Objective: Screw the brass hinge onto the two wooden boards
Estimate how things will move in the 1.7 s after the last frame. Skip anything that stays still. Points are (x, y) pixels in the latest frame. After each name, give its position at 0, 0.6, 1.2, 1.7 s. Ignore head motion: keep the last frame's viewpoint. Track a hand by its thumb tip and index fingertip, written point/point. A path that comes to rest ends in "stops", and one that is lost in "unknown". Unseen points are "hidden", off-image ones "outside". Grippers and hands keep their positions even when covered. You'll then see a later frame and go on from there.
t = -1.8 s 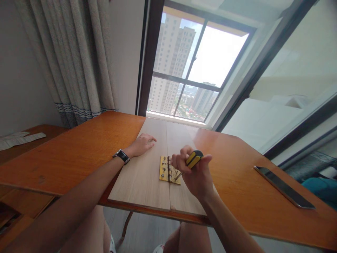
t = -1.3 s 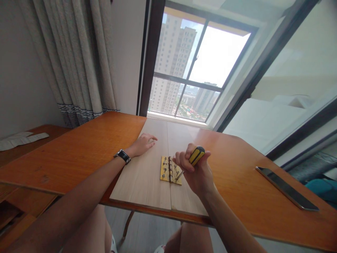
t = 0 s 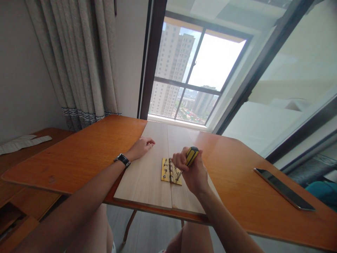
yellow and black screwdriver: (190, 161) (189, 158) (181, 154) (178, 156)
right hand: (202, 147)/(186, 164) (197, 153)/(184, 159) (188, 148)/(183, 147) (184, 149)/(179, 149)

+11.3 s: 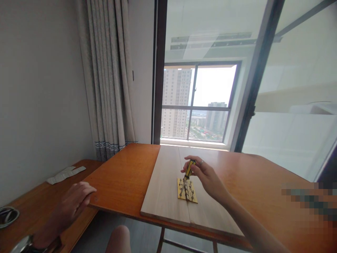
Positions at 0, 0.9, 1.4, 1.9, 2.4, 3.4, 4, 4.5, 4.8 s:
yellow and black screwdriver: (188, 172) (184, 169) (188, 166) (188, 168) (188, 167) (187, 168) (184, 167) stops
left hand: (86, 194)/(97, 192) (187, 190)/(186, 190) (186, 187)/(181, 183) (176, 177)/(174, 178) (175, 177)/(173, 178) (182, 189)/(182, 190) (184, 190)/(182, 191) (184, 192)/(177, 189) (185, 192)/(180, 190)
right hand: (191, 164)/(186, 159) (185, 163)/(180, 162) (190, 161)/(183, 156) (192, 159)/(184, 158) (189, 160)/(187, 170) (191, 160)/(183, 173) (183, 171)/(180, 170) (184, 168)/(177, 168) (181, 173)/(178, 168)

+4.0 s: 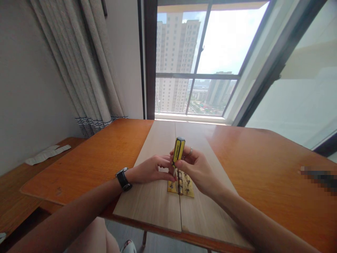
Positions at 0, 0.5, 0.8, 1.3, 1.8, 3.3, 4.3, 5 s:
left hand: (177, 183)/(174, 183) (176, 184)/(167, 179) (178, 184)/(171, 180) (180, 184)/(178, 183) (180, 184)/(180, 184) (181, 190)/(174, 182) (182, 190)/(177, 185) (179, 184)/(178, 182)
right hand: (175, 163)/(171, 157) (178, 157)/(167, 155) (173, 164)/(169, 154) (179, 162)/(168, 155) (176, 166)/(169, 164) (173, 173)/(166, 158) (170, 178)/(169, 163) (174, 170)/(168, 161)

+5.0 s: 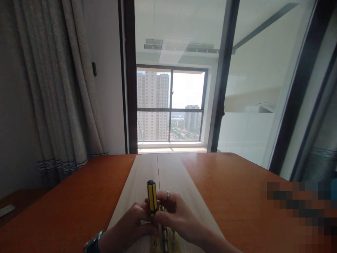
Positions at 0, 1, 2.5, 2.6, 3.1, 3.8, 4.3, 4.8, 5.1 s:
yellow and black screwdriver: (153, 200) (158, 204) (155, 202) (155, 201) (158, 203) (157, 202) (160, 201) (156, 200) (157, 199)
left hand: (162, 238)/(162, 236) (164, 242)/(162, 238) (166, 236)/(162, 233) (164, 235)/(161, 230) (164, 238)/(162, 234) (165, 236)/(164, 233) (163, 230)/(163, 232) (163, 234)/(158, 229) (162, 232)/(161, 227)
right hand: (153, 221)/(148, 208) (153, 227)/(153, 212) (154, 223)/(152, 203) (155, 221)/(153, 198) (152, 228)/(152, 209) (153, 226)/(152, 201) (157, 220)/(150, 202) (158, 218)/(151, 202) (154, 220)/(152, 197)

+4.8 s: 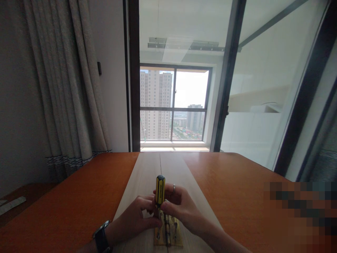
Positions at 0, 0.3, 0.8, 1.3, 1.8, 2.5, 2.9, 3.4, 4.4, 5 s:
left hand: (165, 228)/(161, 224) (164, 226)/(163, 221) (167, 228)/(164, 227) (166, 226)/(164, 226) (166, 225)/(161, 226) (168, 230)/(169, 228) (167, 231)/(162, 227) (168, 230)/(167, 229) (167, 228)/(164, 227) (165, 223)/(167, 228)
right hand: (161, 211)/(154, 197) (157, 214)/(155, 193) (161, 219)/(155, 203) (156, 211)/(156, 187) (157, 220)/(155, 203) (158, 217)/(154, 201) (161, 209)/(155, 193) (159, 209)/(154, 193) (161, 213)/(154, 198) (162, 206)/(156, 187)

